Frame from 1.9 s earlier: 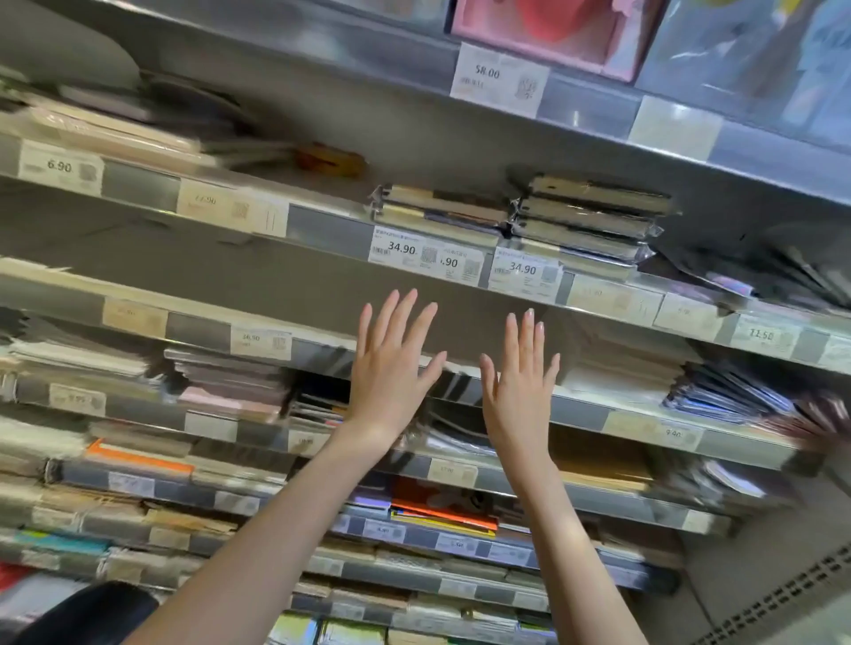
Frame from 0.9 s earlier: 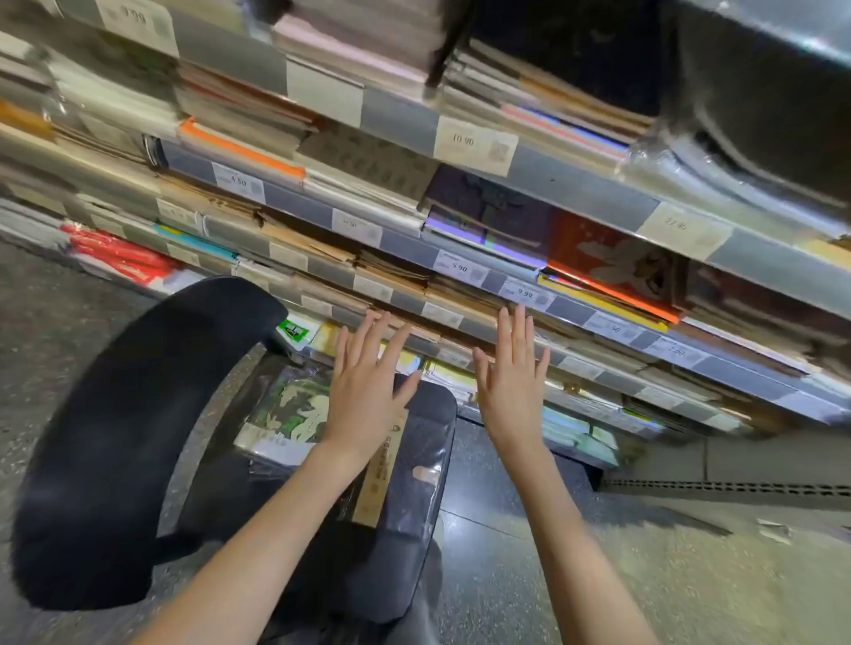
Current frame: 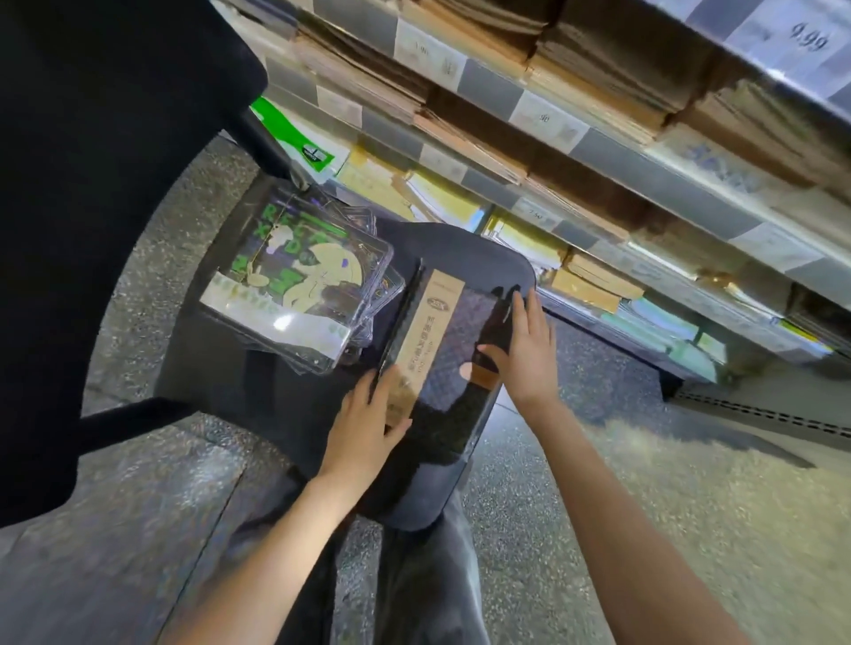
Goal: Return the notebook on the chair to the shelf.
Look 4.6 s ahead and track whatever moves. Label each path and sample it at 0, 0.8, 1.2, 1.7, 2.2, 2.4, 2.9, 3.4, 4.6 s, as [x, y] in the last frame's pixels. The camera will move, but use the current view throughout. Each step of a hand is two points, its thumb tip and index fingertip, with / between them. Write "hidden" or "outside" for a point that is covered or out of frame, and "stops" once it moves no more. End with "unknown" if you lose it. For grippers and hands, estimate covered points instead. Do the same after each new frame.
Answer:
black checkered notebook with tan band: [443, 359] [449, 364] [467, 343] [730, 148] hidden hidden hidden hidden hidden
left hand: [410, 411]/[391, 358] [414, 427]/[386, 354] [423, 413]/[397, 334] [507, 275]/[504, 140] unknown
right hand: [485, 340]/[520, 289] [484, 353]/[517, 312] [504, 338]/[546, 291] [735, 177]/outside unknown

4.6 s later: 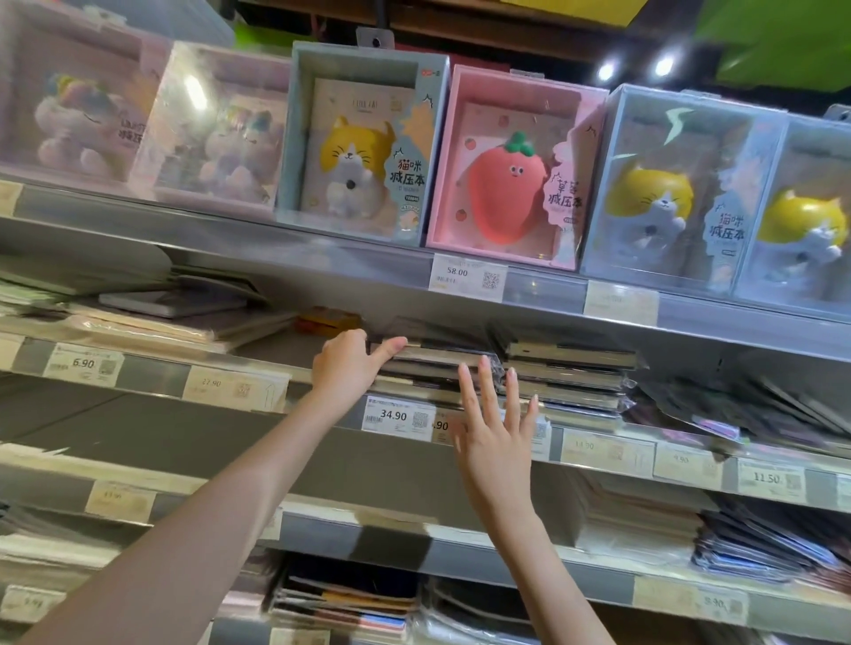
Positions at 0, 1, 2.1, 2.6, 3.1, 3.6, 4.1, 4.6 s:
left hand: [407, 334]/[369, 359] [407, 348]/[417, 331] [422, 359]/[432, 331] [435, 376]/[444, 337] [406, 443]/[416, 406] [322, 638]/[340, 592] outside outside
right hand: [455, 419]/[468, 366] [470, 410]/[483, 374] [464, 410]/[478, 367] [457, 403]/[475, 368] [438, 465]/[460, 419] [367, 644]/[390, 587] outside outside

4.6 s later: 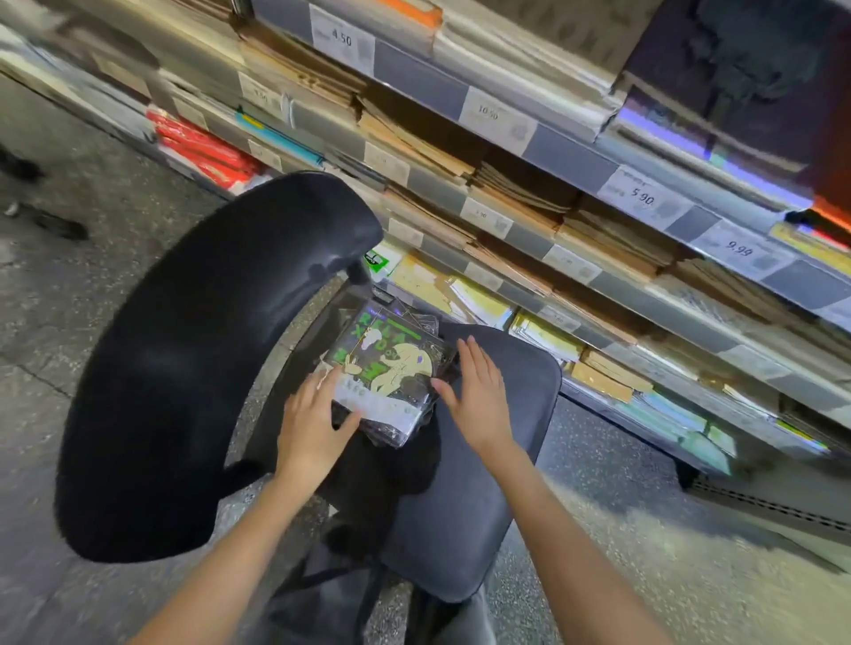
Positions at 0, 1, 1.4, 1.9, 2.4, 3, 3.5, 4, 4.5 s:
RELAXED notebooks with green lettering and yellow figure: [386, 372] [384, 350] [450, 248] hidden hidden hidden hidden hidden hidden
left hand: [356, 409]/[338, 367] [354, 403]/[338, 355] [406, 327]/[390, 269] unknown
right hand: [433, 375]/[461, 337] [434, 381]/[454, 343] [507, 297]/[541, 236] unknown

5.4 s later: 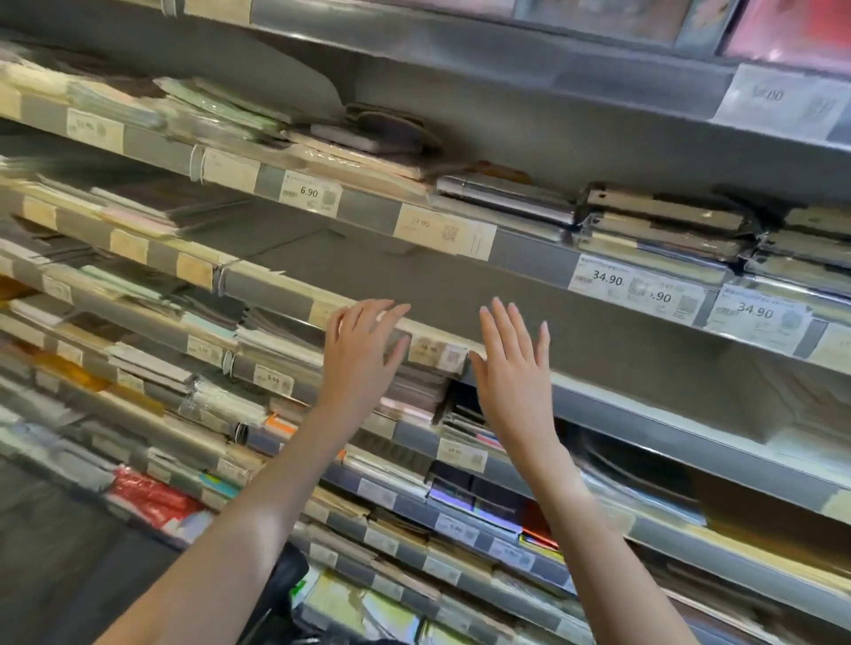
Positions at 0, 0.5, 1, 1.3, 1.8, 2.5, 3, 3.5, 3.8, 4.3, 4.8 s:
RELAXED notebooks with teal lettering and white figure: outside outside outside outside outside outside outside [351, 544] [365, 462] [429, 299] [476, 185]
left hand: [402, 335]/[402, 306] [342, 493]/[340, 463] outside/[276, 637] outside outside outside outside [325, 606]/[293, 540] [333, 523]/[300, 451] [392, 377]/[347, 283] [431, 219]/[426, 177]
right hand: [477, 348]/[489, 310] [412, 484]/[421, 446] [363, 641]/[370, 601] outside/[347, 626] outside/[337, 636] outside/[341, 642] [352, 621]/[366, 587] [386, 512]/[402, 477] [407, 431]/[428, 390] [482, 263]/[513, 210] [540, 122]/[537, 114]

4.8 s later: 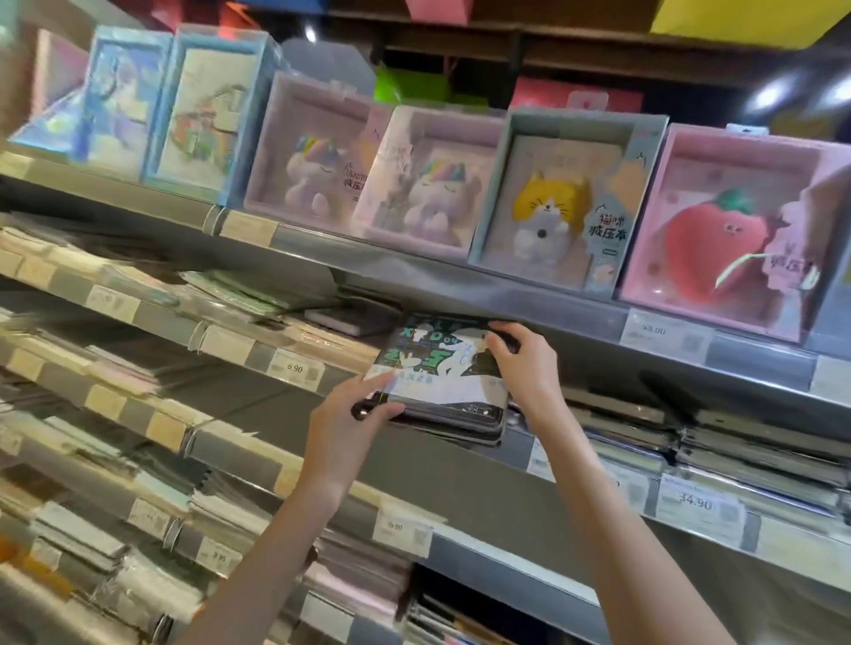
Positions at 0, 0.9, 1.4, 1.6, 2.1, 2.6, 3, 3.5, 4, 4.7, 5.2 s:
RELAXED notebooks with teal lettering and white figure: [441, 376] [474, 357] [480, 356] [481, 355] [472, 367] stops
left hand: [402, 406]/[399, 371] [444, 351]/[418, 320] [444, 351]/[421, 336] [444, 361]/[423, 333] [435, 401]/[426, 369] [384, 506]/[377, 467] outside/[310, 632] outside outside outside outside
right hand: [492, 330]/[490, 321] [484, 425]/[502, 379] [487, 421]/[506, 384] [489, 424]/[507, 384] [484, 452]/[504, 417] [420, 537]/[438, 494] outside/[380, 623] outside outside outside outside

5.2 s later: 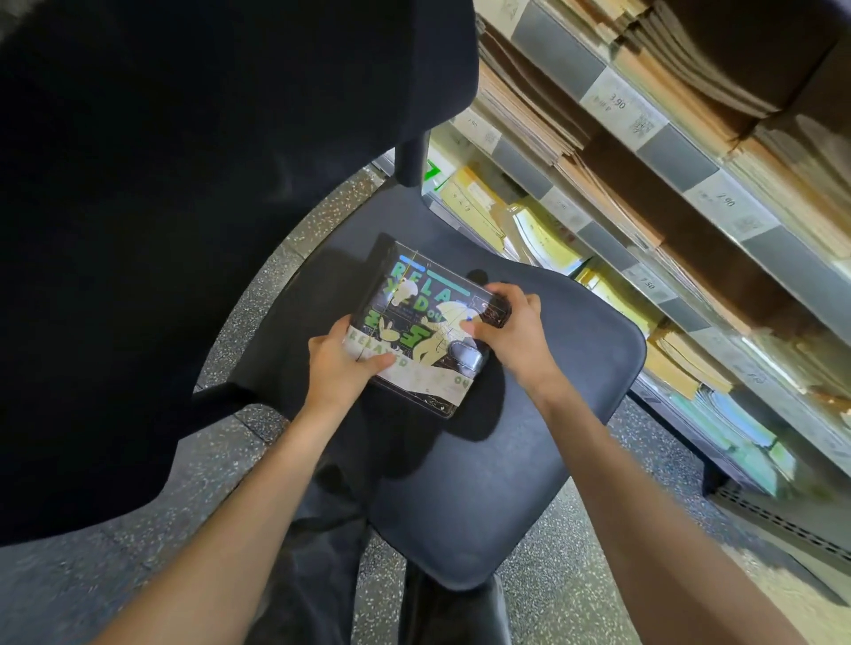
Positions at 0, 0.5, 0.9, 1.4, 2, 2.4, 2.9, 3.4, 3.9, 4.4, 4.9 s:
RELAXED notebooks with blue label and pale yellow figure: [425, 328] [681, 252] hidden hidden hidden hidden hidden hidden hidden hidden hidden
left hand: [392, 355]/[360, 318] [464, 300]/[442, 250] outside unknown
right hand: [467, 323]/[484, 285] [581, 246]/[610, 185] unknown

